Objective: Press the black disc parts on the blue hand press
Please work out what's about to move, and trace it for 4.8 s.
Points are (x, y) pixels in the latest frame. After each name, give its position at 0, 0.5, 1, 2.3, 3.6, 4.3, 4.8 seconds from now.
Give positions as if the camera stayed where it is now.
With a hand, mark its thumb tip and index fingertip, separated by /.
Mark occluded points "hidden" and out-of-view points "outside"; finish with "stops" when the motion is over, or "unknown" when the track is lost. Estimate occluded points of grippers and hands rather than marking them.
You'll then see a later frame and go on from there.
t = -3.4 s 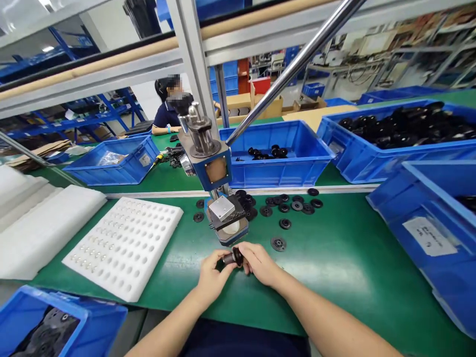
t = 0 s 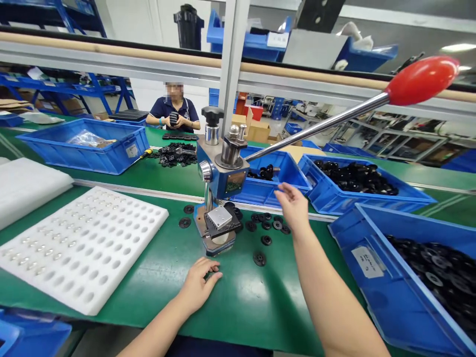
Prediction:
flat black disc: (266, 240) (259, 239) (252, 238) (232, 259) (215, 259) (213, 259) (215, 263)
black ridged disc: hidden hidden hidden (273, 253) (273, 253) (273, 253) (263, 250)
left hand: (219, 271)/(220, 267) (206, 263)/(206, 258) (118, 201)/(113, 202) (213, 259)/(213, 266) (218, 266)/(214, 263) (217, 267)/(213, 257) (221, 274)/(217, 260)
right hand: (274, 190)/(275, 184) (247, 234)/(243, 229) (248, 240)/(249, 235) (227, 259)/(221, 256) (226, 274)/(210, 256) (224, 278)/(210, 257) (252, 257)/(250, 247)

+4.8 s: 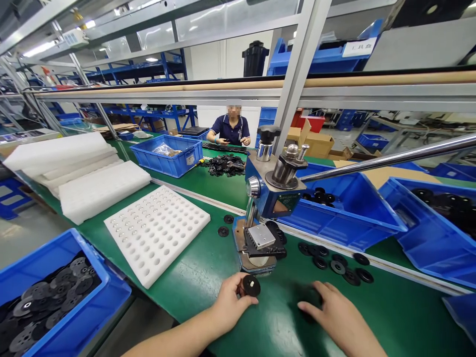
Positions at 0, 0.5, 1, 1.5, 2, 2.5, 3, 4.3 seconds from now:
flat black disc: (251, 286) (253, 292) (254, 291) (250, 290) (253, 292) (247, 294) (252, 293) (248, 295)
black ridged disc: (315, 296) (297, 287) (282, 293) (281, 293) (281, 288) (261, 293) (260, 292) (255, 295)
left hand: (256, 302)/(253, 284) (255, 298)/(253, 299) (257, 295)/(255, 296) (254, 295)/(254, 294) (260, 299)/(256, 301) (252, 300)/(250, 299) (253, 297)/(258, 292) (248, 298)/(251, 298)
right hand: (297, 297)/(295, 283) (290, 288)/(292, 283) (279, 301)/(279, 291) (274, 303)/(278, 291) (273, 295)/(277, 287) (253, 304)/(253, 288) (254, 302)/(256, 287) (248, 302)/(247, 284)

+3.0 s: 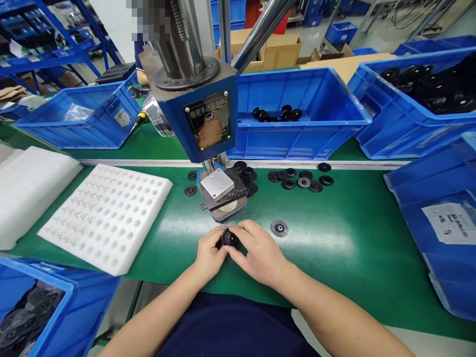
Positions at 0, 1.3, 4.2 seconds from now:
small metal spindle: (224, 240) (221, 242) (209, 177)
flat black disc: (227, 238) (224, 241) (215, 173)
black ridged disc: (231, 238) (226, 242) (212, 170)
left hand: (230, 240)/(233, 234) (225, 242)/(228, 241) (222, 177)/(224, 173)
right hand: (229, 245)/(228, 233) (224, 248)/(219, 234) unknown

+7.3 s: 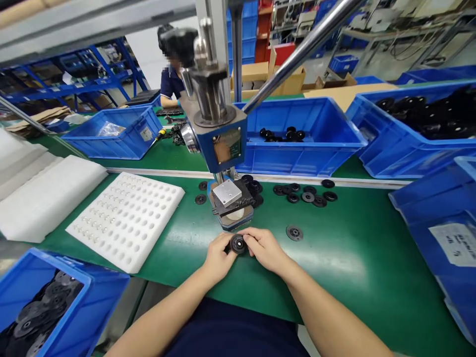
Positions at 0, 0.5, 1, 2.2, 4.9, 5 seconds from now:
right hand: (245, 235)/(235, 240) (243, 238)/(235, 237) (243, 238)/(236, 235) (305, 185)/(314, 177) (248, 239)/(244, 237) (244, 239)/(241, 238)

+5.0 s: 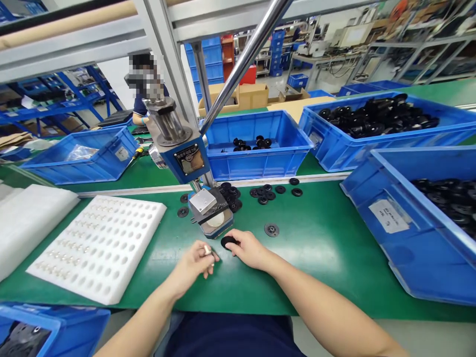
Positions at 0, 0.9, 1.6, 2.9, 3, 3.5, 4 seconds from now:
flat black disc: (229, 242) (224, 241) (217, 242) (219, 246) stops
black ridged disc: (271, 230) (271, 230) (271, 230) (250, 228) stops
right hand: (227, 244)/(223, 244) (227, 242)/(215, 235) (228, 269)/(214, 238) (247, 230)/(243, 222) (245, 232)/(243, 224) (244, 238)/(247, 227) (243, 237)/(247, 228)

